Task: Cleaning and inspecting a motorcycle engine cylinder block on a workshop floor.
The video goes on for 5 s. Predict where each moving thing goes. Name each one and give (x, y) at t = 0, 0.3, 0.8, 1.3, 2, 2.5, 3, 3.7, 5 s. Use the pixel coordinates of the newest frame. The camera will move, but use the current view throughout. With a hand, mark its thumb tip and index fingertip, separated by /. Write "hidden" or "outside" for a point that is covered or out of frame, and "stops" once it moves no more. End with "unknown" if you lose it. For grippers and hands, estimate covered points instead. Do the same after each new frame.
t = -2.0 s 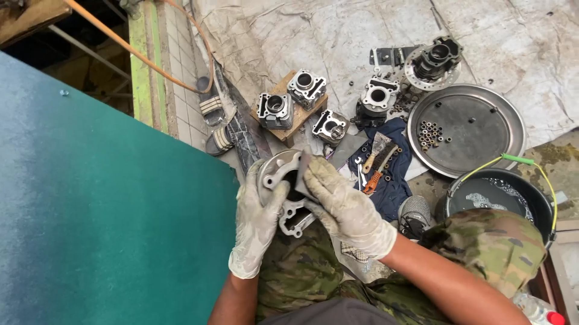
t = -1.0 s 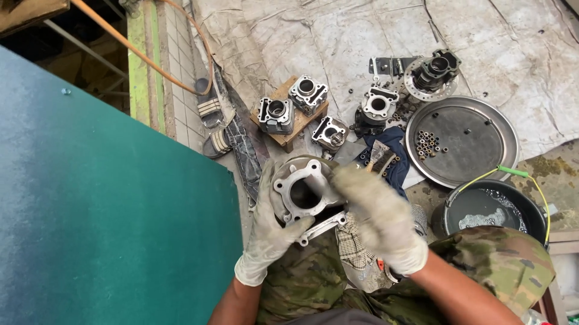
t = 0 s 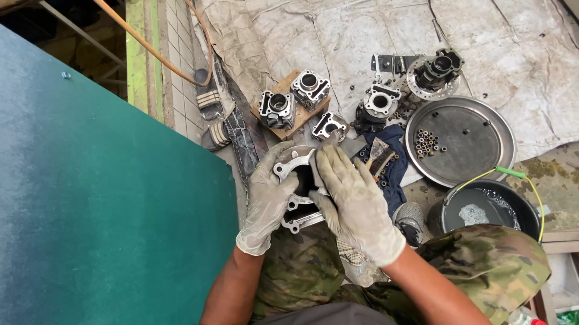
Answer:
large silver engine cylinder block: (299, 188) (298, 186) (286, 191) (284, 191) (285, 187) (276, 177) (289, 173) (272, 175) (266, 178)
folded gray sandpaper: (323, 161) (325, 159) (313, 162) (312, 169) (300, 142) (301, 163) (307, 152) (299, 144) (291, 166)
left hand: (295, 178)/(296, 145) (291, 178)/(291, 144) (276, 182)/(277, 149) (274, 181)/(274, 146) (282, 177)/(276, 139) (268, 168)/(270, 132) (281, 162)/(286, 130) (264, 165)/(266, 130) (258, 167)/(262, 134)
right hand: (312, 194)/(318, 152) (307, 191)/(320, 147) (295, 204)/(304, 160) (304, 224)/(309, 178) (282, 201)/(293, 148) (296, 220)/(296, 176) (287, 208)/(299, 154) (279, 203)/(289, 154) (276, 235)/(285, 179)

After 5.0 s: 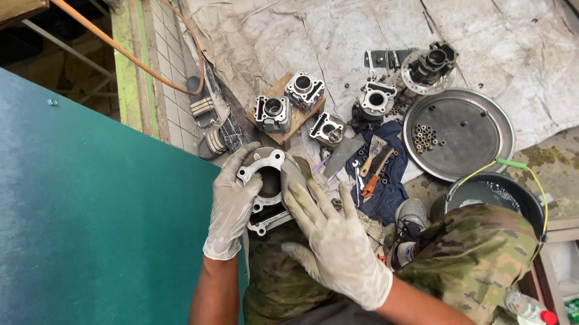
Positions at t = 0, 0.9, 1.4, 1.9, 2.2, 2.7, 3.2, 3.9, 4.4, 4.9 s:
folded gray sandpaper: (291, 177) (281, 174) (275, 137) (261, 143) (282, 144) (273, 146) (281, 172) (293, 155) (295, 163) (279, 137)
left hand: (257, 179)/(259, 145) (248, 183)/(246, 149) (252, 182)/(252, 148) (262, 174)/(253, 147) (261, 179)/(264, 146) (252, 183)/(250, 149) (250, 179)/(247, 148) (261, 179)/(258, 144) (254, 181)/(257, 145) (251, 180)/(253, 147)
right hand: (281, 248)/(286, 191) (273, 231)/(275, 184) (256, 197)/(269, 144) (264, 202)/(259, 151) (263, 202)/(275, 139) (261, 200)/(267, 149) (281, 234)/(279, 186) (276, 210)/(286, 157) (286, 212)/(291, 165) (265, 191)/(275, 142)

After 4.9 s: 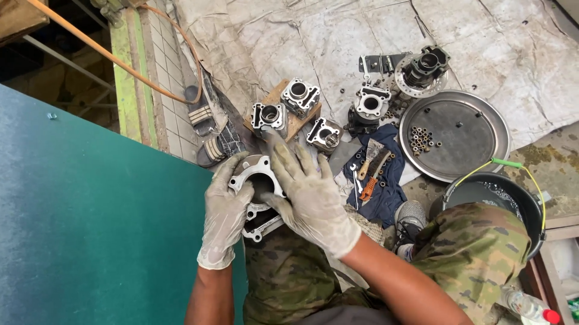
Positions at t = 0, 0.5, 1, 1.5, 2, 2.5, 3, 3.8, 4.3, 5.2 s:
folded gray sandpaper: (273, 144) (274, 153) (289, 170) (273, 144) (282, 165) (284, 170) (273, 144) (270, 156) (275, 174) (298, 176)
right hand: (261, 197)/(270, 149) (259, 207)/(264, 163) (275, 223)/(281, 175) (266, 189)/(270, 148) (272, 227)/(278, 177) (271, 227)/(280, 180) (261, 197)/(269, 149) (255, 205)/(267, 154) (266, 226)/(266, 181) (282, 221)/(292, 182)

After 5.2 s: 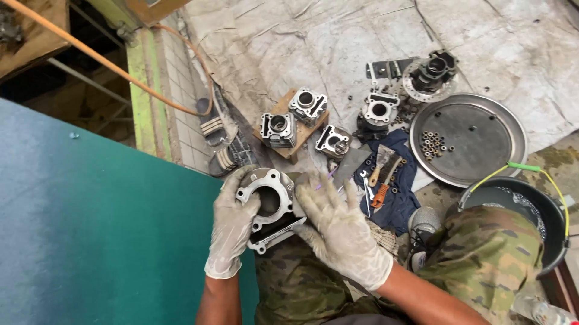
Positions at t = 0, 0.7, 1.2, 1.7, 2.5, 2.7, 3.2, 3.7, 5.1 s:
large silver engine cylinder block: (268, 209) (272, 208) (276, 206) (277, 203) (276, 202) (277, 200) (275, 200) (276, 199) (274, 204)
folded gray sandpaper: (305, 185) (300, 186) (287, 165) (288, 159) (303, 176) (296, 157) (300, 173) (310, 195) (282, 158)
left hand: (256, 197)/(251, 167) (260, 199)/(260, 167) (269, 191)/(272, 164) (272, 188)/(271, 156) (265, 192)/(268, 162) stops
right hand: (291, 229)/(300, 191) (289, 232)/(292, 188) (270, 216)/(275, 170) (272, 216)/(279, 164) (296, 223)/(295, 181) (286, 199)/(287, 154) (293, 218)/(294, 173) (300, 258)/(305, 208) (276, 209)/(278, 166)

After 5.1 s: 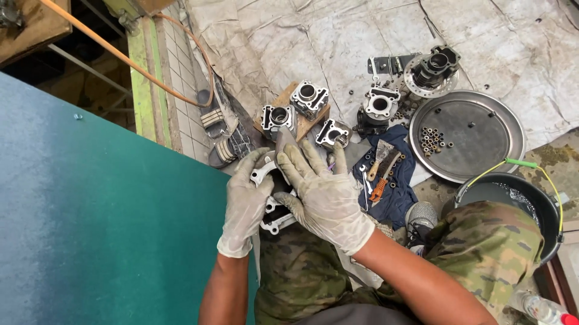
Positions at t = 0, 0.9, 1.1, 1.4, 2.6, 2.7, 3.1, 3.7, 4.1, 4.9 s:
large silver engine cylinder block: (276, 192) (276, 190) (275, 189) (277, 190) (283, 194) (288, 194) (303, 190) (300, 191) (311, 188) (295, 190)
folded gray sandpaper: (285, 145) (299, 172) (290, 156) (288, 146) (353, 196) (375, 190) (415, 213) (329, 141) (333, 165) (319, 172)
left hand: (269, 180)/(271, 150) (269, 177)/(265, 145) (268, 178)/(263, 146) (270, 178)/(266, 146) (267, 187)/(273, 152) (274, 184)/(278, 150) (291, 179)/(286, 152) (291, 178)/(287, 147) (297, 175)/(302, 147) (282, 179)/(288, 148)
right hand: (279, 196)/(281, 153) (300, 225)/(296, 180) (291, 204)/(292, 158) (284, 193)/(286, 148) (369, 212)/(367, 197) (389, 199)/(394, 185) (432, 232)/(440, 207) (353, 170)/(329, 150) (359, 189)/(330, 165) (373, 202)/(320, 188)

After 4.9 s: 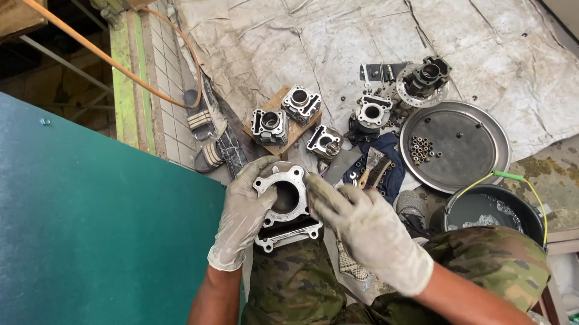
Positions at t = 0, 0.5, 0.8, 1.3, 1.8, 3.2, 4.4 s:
folded gray sandpaper: (310, 185) (312, 184) (331, 182) (305, 181) (309, 179) (317, 185) (321, 188)
left hand: (271, 192)/(279, 160) (277, 189)/(281, 158) (272, 185)/(271, 153) (303, 209)/(293, 164) (297, 215)/(298, 158) (300, 218)/(308, 161) (305, 219)/(309, 160)
right hand: (366, 218)/(310, 202) (363, 201)/(308, 190) (337, 189)/(326, 175) (311, 198)/(301, 180) (318, 202)/(311, 182) (325, 197)/(311, 186) (321, 216)/(313, 197)

